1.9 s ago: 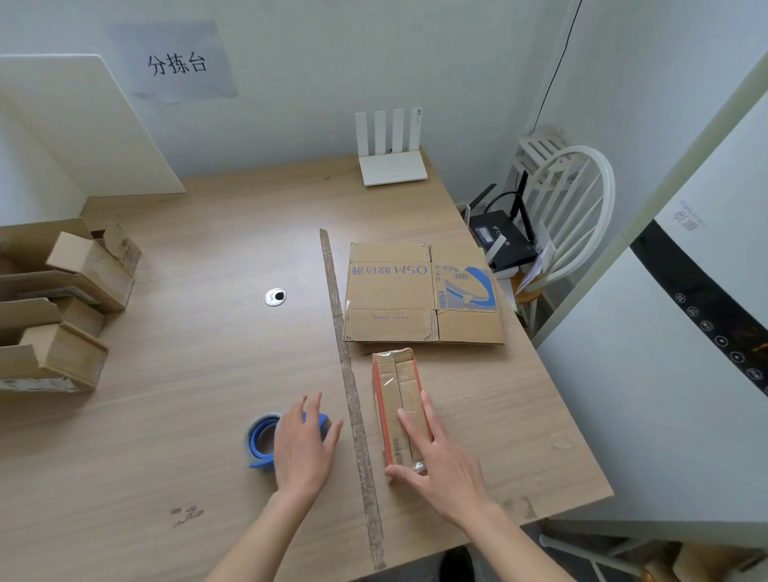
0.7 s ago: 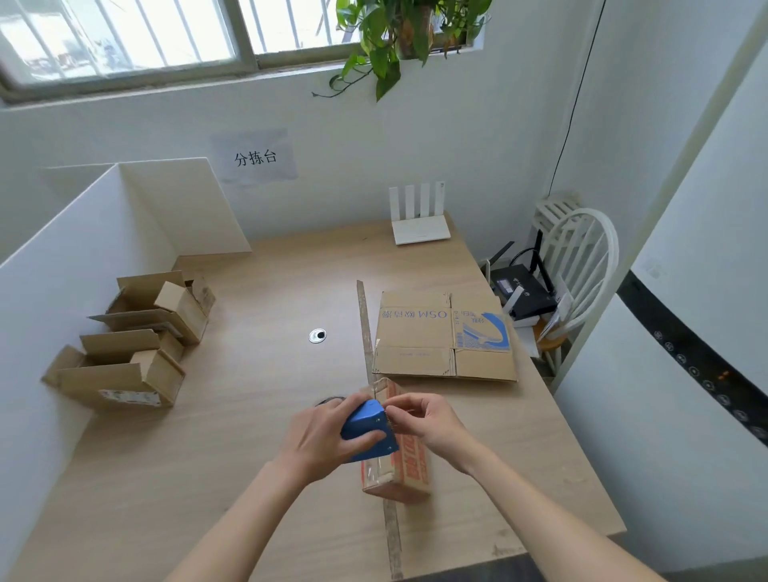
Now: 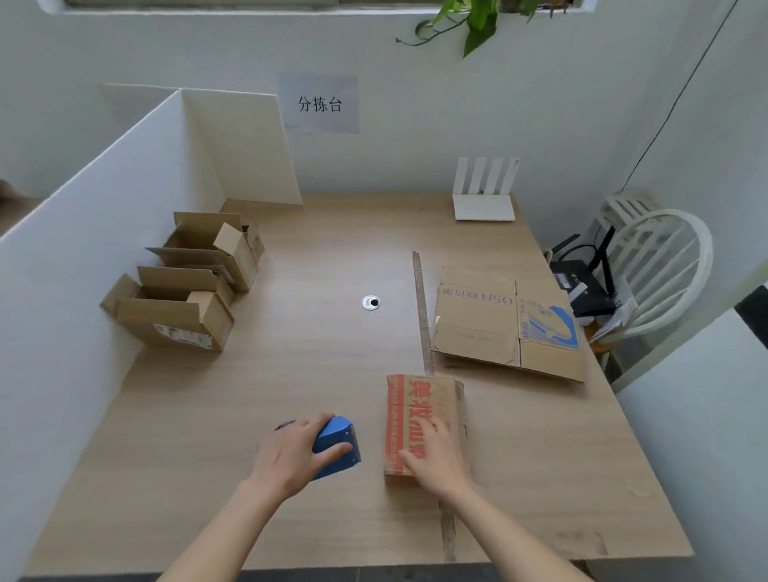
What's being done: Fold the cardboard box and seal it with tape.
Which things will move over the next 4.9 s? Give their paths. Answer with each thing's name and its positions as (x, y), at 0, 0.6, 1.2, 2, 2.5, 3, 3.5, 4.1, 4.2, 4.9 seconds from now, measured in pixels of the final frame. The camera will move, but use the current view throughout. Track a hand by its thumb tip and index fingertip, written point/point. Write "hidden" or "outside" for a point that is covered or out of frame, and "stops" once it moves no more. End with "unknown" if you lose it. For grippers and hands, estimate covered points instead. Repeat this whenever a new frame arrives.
blue tape dispenser: (326, 446) (327, 418) (442, 421) (481, 426) (489, 457) (483, 452) (458, 454) (467, 451) (469, 449) (455, 439)
small cardboard box with red print: (422, 426) (424, 404) (496, 406) (513, 407) (515, 399) (515, 399) (515, 399) (515, 399) (515, 399) (515, 388)
left hand: (347, 440)/(336, 414) (347, 419)/(342, 398) (456, 420)/(447, 399) (494, 425)/(480, 399) (505, 453)/(490, 428) (509, 447)/(487, 423) (479, 442)/(465, 429) (491, 437)/(486, 437) (494, 436)/(487, 436) (479, 421)/(468, 425)
right hand: (400, 445)/(418, 412) (416, 441)/(440, 403) (508, 442)/(506, 412) (505, 446)/(504, 417) (509, 436)/(498, 440) (510, 440)/(511, 450) (519, 450)/(515, 457) (527, 432)/(523, 440) (531, 428)/(526, 434) (515, 428)/(516, 436)

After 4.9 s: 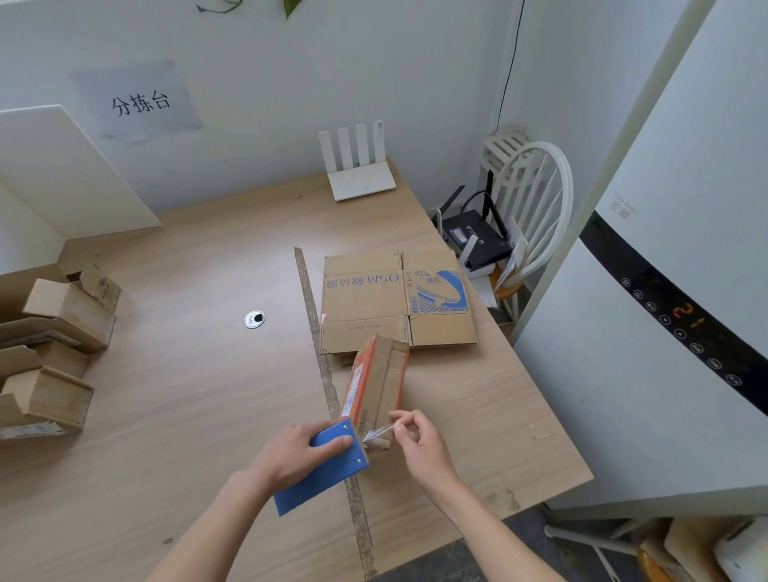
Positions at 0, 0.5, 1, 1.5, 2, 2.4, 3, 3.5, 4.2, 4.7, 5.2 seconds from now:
blue tape dispenser: (322, 468) (317, 478) (326, 476) (320, 488) (304, 475) (299, 460) (310, 450) (317, 447) (319, 444) (310, 450) (307, 453)
small cardboard box with red print: (376, 391) (346, 397) (348, 387) (343, 394) (350, 399) (349, 397) (354, 393) (369, 393) (369, 392) (360, 391) (350, 391)
left hand: (350, 435)/(348, 438) (345, 443)/(349, 440) (348, 434)/(353, 446) (345, 454)/(342, 419) (336, 435)/(344, 421) (331, 431)/(332, 424) (343, 427)/(334, 410) (349, 424)/(338, 406) (353, 422)/(340, 403) (339, 423)/(332, 407) (336, 426)/(332, 410)
right hand: (398, 424)/(398, 434) (386, 424)/(391, 436) (387, 402)/(387, 417) (374, 419)/(375, 430) (380, 415)/(382, 430) (379, 427)/(381, 435) (380, 428)/(381, 438) (392, 424)/(389, 434) (395, 424)/(390, 434) (382, 433)/(395, 427) (382, 427)/(377, 429)

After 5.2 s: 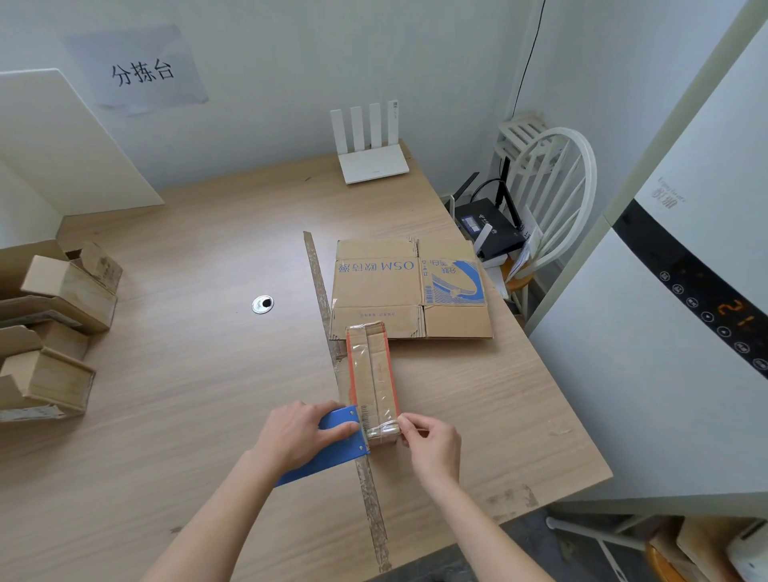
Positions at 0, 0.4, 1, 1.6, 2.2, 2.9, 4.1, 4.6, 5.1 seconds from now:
blue tape dispenser: (326, 446) (329, 451) (270, 451) (271, 463) (273, 468) (273, 468) (273, 468) (275, 462) (303, 469)
small cardboard box with red print: (372, 383) (368, 379) (357, 382) (350, 384) (364, 388) (367, 396) (367, 410) (356, 413) (362, 411)
left hand: (356, 419)/(349, 401) (352, 422)/(346, 407) (335, 418)/(307, 428) (299, 488)/(284, 439) (379, 437)/(379, 411) (382, 449)/(372, 413) (382, 433)/(366, 396) (309, 459)/(277, 432) (309, 463)/(306, 434)
right hand: (402, 421)/(396, 422) (378, 408)/(395, 371) (376, 406)/(394, 368) (352, 425)/(370, 378) (386, 429)/(380, 389) (394, 429)/(387, 389) (386, 409)/(375, 375) (388, 411)/(366, 391) (387, 421)/(376, 394)

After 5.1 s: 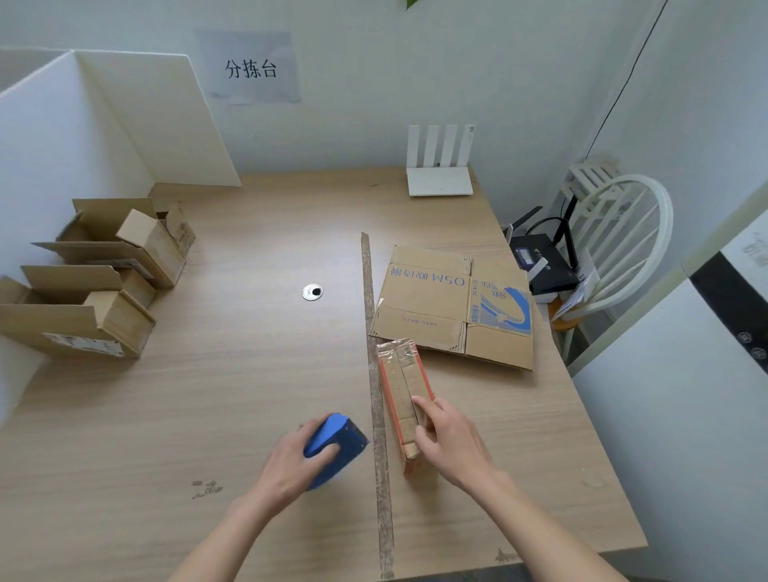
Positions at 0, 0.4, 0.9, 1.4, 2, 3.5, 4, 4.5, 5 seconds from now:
blue tape dispenser: (331, 450) (393, 456) (405, 464) (369, 480) (373, 478) (374, 494) (379, 493) (347, 502) (314, 472)
small cardboard box with red print: (407, 402) (436, 405) (436, 405) (436, 405) (436, 405) (412, 421) (406, 413) (395, 418) (396, 416)
left hand: (337, 446)/(339, 418) (409, 446)/(406, 416) (424, 450)/(416, 419) (390, 462)/(390, 448) (395, 462)/(387, 437) (390, 478)/(395, 453) (397, 474)/(399, 447) (371, 474)/(351, 477) (336, 484)/(323, 443)
right hand: (420, 424)/(413, 396) (428, 406)/(406, 424) (436, 428)/(437, 446) (452, 435)/(448, 449) (454, 436)/(448, 454) (450, 441)/(447, 459) (406, 443)/(424, 400) (409, 443)/(425, 394) (411, 439)/(422, 398)

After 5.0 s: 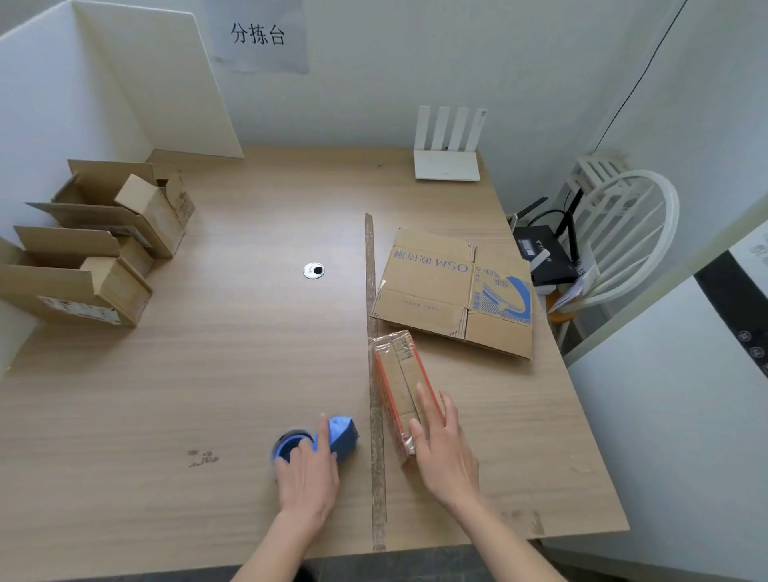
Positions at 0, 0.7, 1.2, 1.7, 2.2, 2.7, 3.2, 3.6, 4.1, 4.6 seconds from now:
small cardboard box with red print: (403, 394) (403, 393) (421, 285) (363, 182) (176, 217) (48, 351) (62, 354) (78, 340) (59, 328) (78, 327)
left hand: (334, 459)/(322, 420) (415, 425)/(398, 402) (412, 355)/(403, 280) (347, 201)/(294, 182) (79, 267)/outside outside outside outside outside (34, 265)/(16, 196)
right hand: (411, 419)/(424, 380) (416, 423)/(435, 383) (494, 245)/(447, 298) (429, 202)/(399, 202) (58, 170)/(100, 43) outside (21, 361)/(23, 326) (62, 341)/(59, 307) (42, 318)/(57, 280) (85, 276)/(119, 201)

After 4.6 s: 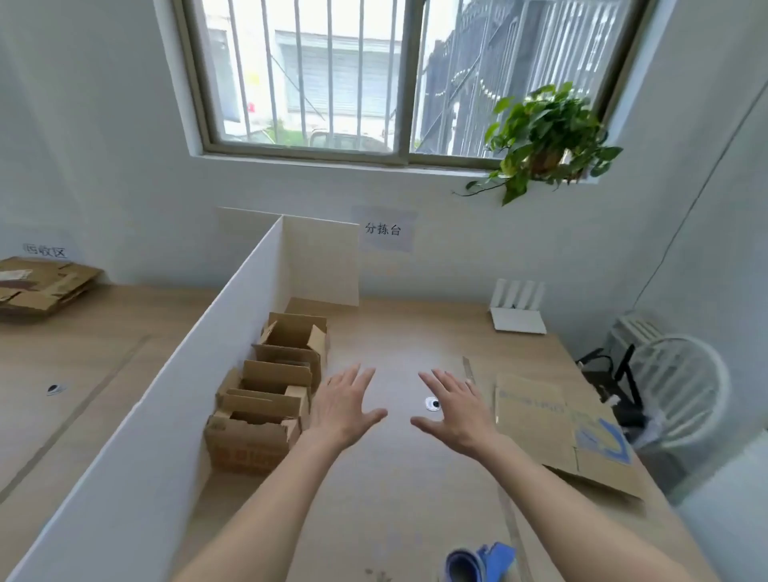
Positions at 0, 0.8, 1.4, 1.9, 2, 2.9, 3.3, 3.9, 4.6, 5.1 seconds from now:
cardboard box with blue OSM print: (562, 432) (562, 432) (544, 442) (562, 429) (565, 428) (643, 573) outside (618, 554) stops
left hand: (390, 405)/(373, 363) (590, 418)/(563, 388) (541, 422)/(507, 399) (568, 421)/(521, 384) (582, 422)/(526, 383) (685, 581)/(635, 503) outside/(667, 556) outside (639, 572)/(593, 503) (643, 565)/(583, 491)
right hand: (412, 413)/(422, 367) (667, 460)/(672, 437) (604, 441)/(617, 422) (626, 418)/(637, 405) (639, 417)/(645, 403) (717, 576)/(706, 511) outside/(699, 537) (725, 528)/(715, 494) outside/(727, 534) (717, 576)/(716, 478)

